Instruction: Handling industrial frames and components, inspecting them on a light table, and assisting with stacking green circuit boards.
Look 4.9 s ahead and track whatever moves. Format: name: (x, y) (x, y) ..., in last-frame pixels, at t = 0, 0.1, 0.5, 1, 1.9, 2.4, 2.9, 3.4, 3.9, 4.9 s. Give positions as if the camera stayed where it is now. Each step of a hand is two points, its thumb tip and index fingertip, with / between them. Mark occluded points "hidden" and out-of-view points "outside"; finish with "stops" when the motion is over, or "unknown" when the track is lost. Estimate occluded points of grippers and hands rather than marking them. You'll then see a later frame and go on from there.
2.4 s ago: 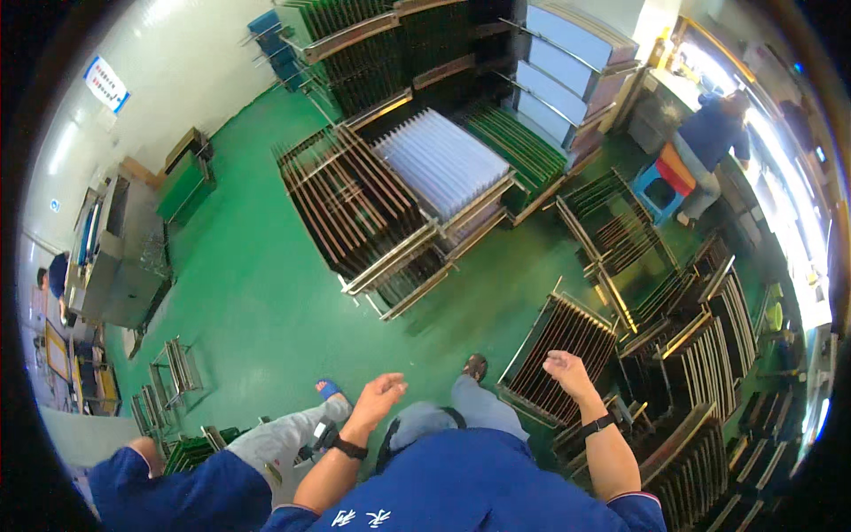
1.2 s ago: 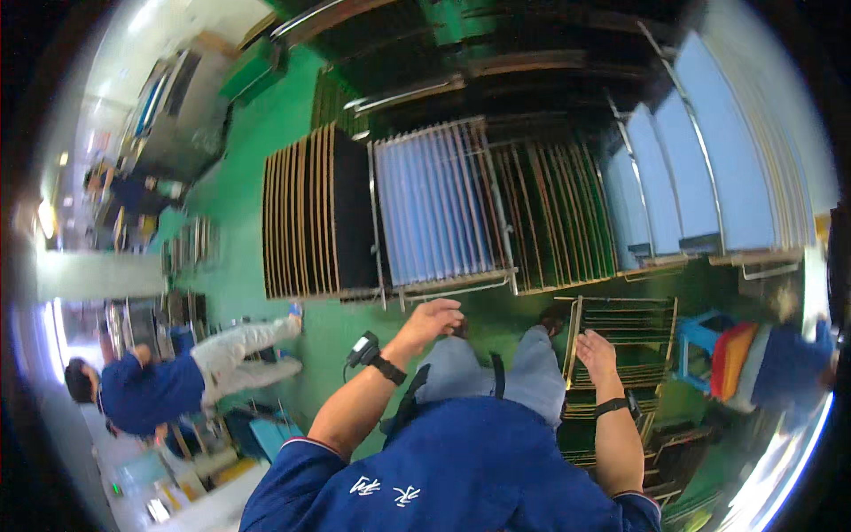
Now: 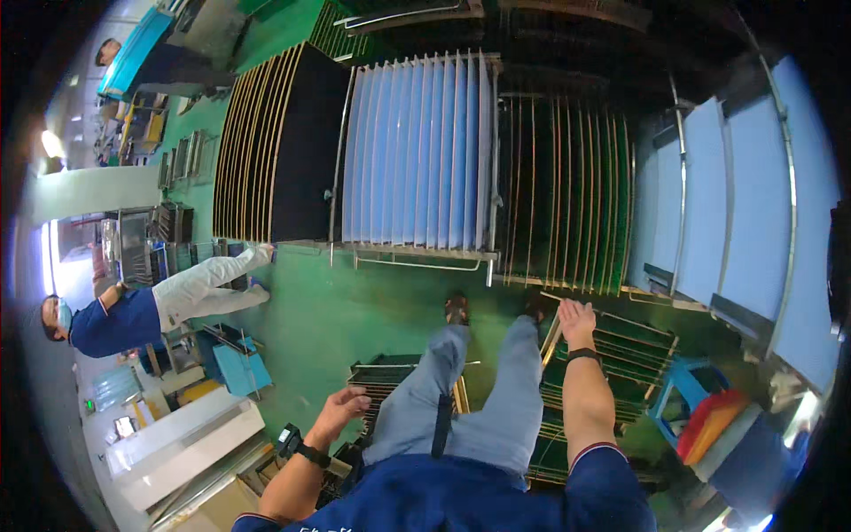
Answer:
left hand: (362, 399)/(364, 392) (364, 397)/(367, 390) (379, 382)/(380, 379) (381, 374)/(382, 372) (391, 361)/(393, 355) (387, 366)/(389, 361) (384, 370)/(386, 365) (389, 361)/(389, 358) (388, 354)/(389, 350) (348, 364)/(352, 366)
right hand: (589, 302)/(572, 300) (587, 304)/(567, 302) (580, 298)/(570, 292) (558, 303)/(562, 303) (584, 287)/(581, 278) (569, 303)/(575, 305) (568, 297)/(563, 289) (568, 315)/(563, 303) (565, 315)/(562, 312) (555, 330)/(555, 343)

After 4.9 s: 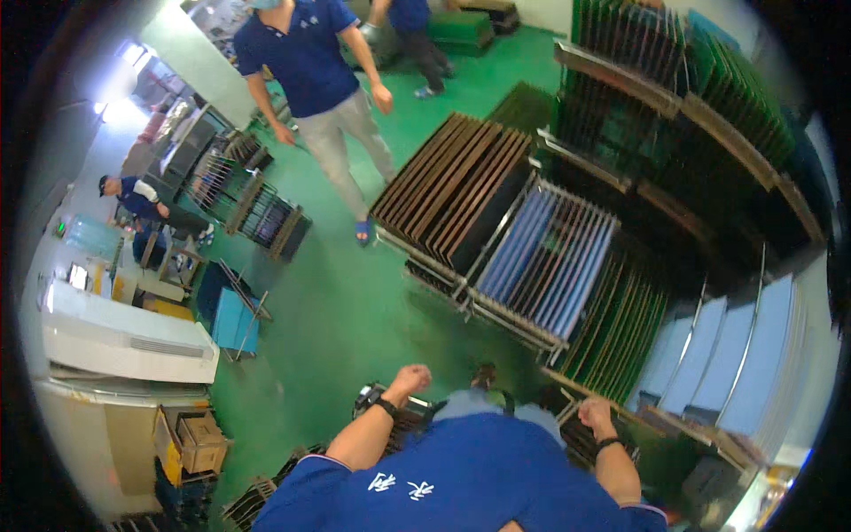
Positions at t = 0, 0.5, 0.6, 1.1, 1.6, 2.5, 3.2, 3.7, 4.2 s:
left hand: (428, 372)/(430, 376) (420, 372)/(422, 376) (420, 374)/(422, 378) (459, 365)/(461, 363) (470, 373)/(471, 372) (450, 398)/(450, 401) (437, 414)/(438, 420) (448, 412)/(449, 414) (460, 414)/(458, 418)
right hand: (587, 402)/(584, 411) (577, 391)/(575, 393) (576, 385)/(576, 388) (588, 399)/(588, 406) (592, 392)/(591, 395) (594, 394)/(592, 398) (594, 405)/(594, 414) (597, 416)/(594, 421) (597, 421)/(594, 426)

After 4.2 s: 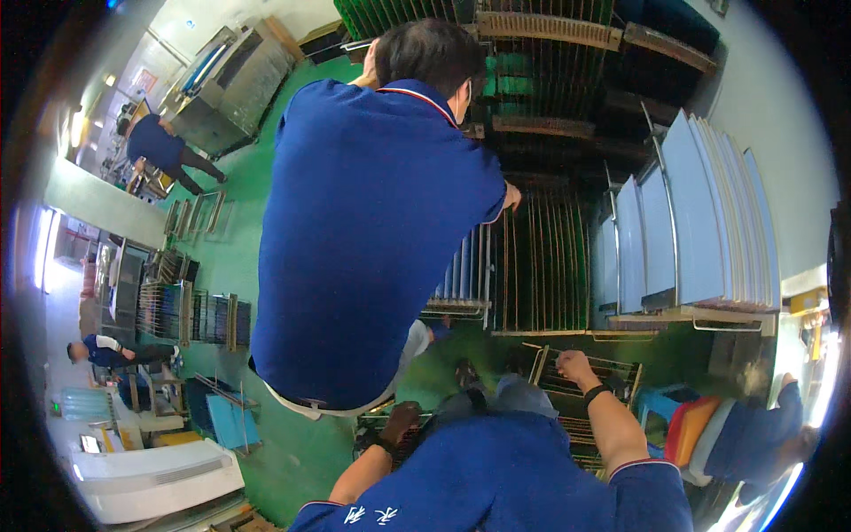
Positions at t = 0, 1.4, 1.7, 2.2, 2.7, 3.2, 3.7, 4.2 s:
left hand: (420, 412)/(420, 416) (484, 309)/(483, 309) (509, 205)/(506, 206) (502, 274)/(504, 271) (428, 407)/(430, 401) (456, 389)/(458, 383) (468, 389)/(471, 383) (471, 387)/(474, 382)
right hand: (558, 360)/(558, 366) (542, 283)/(550, 272) (529, 273)/(537, 274) (543, 286)/(547, 289) (556, 305)/(554, 308) (518, 362)/(518, 362) (541, 344)/(534, 338) (543, 339)/(536, 333)

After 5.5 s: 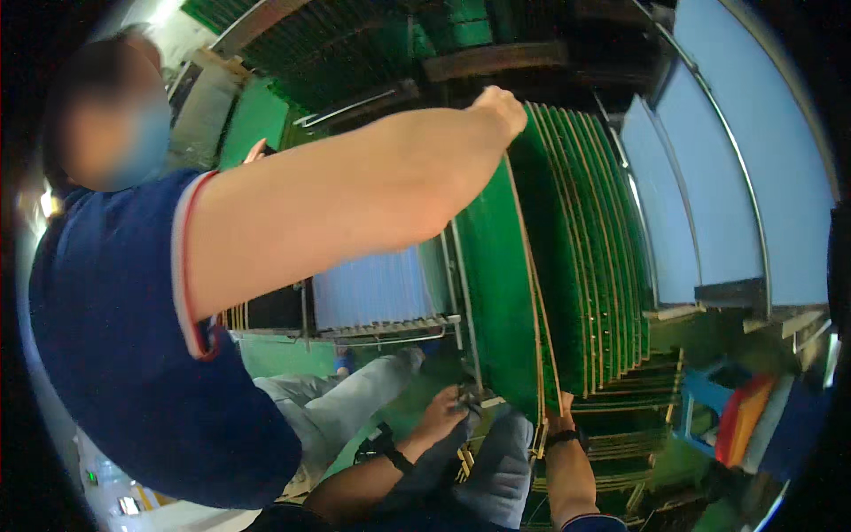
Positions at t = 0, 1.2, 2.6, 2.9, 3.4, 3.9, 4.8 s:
metal rack of green circuit boards: (552, 253) (551, 273) (535, 307) (539, 325) (512, 338) (254, 342) (128, 335)
left hand: (462, 409)/(456, 393) (477, 390)/(466, 374) (484, 463)/(475, 458) (494, 486)/(484, 482) (483, 527)/(472, 525) outside (184, 467)/(189, 467)
right hand: (554, 386)/(548, 384) (570, 383)/(564, 380) (587, 456)/(580, 449) (594, 489)/(586, 482) (630, 458)/(619, 450) (658, 426)/(643, 415) (216, 392)/(231, 402)

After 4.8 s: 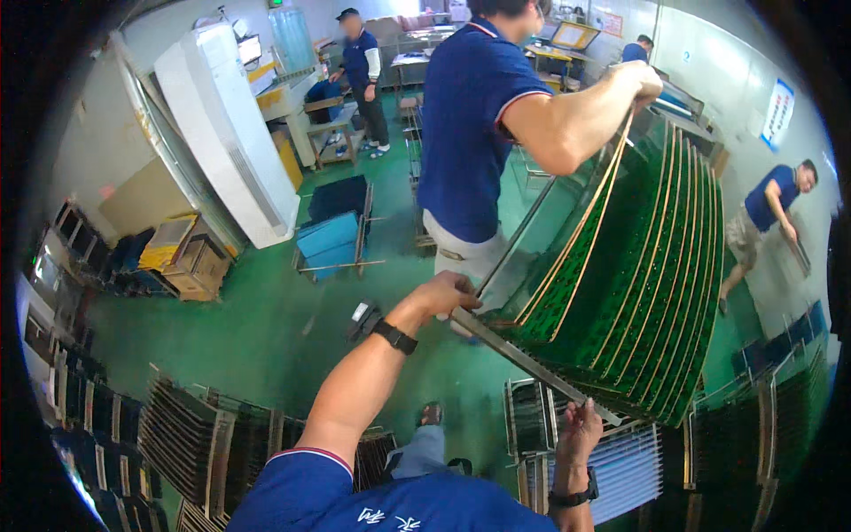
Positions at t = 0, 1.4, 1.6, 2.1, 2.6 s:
metal rack of green circuit boards: (618, 273) (610, 254) (603, 259) (590, 251) (590, 251)
left hand: (478, 304)/(470, 301) (521, 252)/(522, 247) (515, 260)/(516, 257) (521, 254)/(522, 254) (489, 225)/(487, 227)
right hand: (595, 400)/(584, 407) (565, 330)/(564, 329) (559, 325)/(558, 325) (545, 337)/(546, 338) (566, 288)/(564, 292)

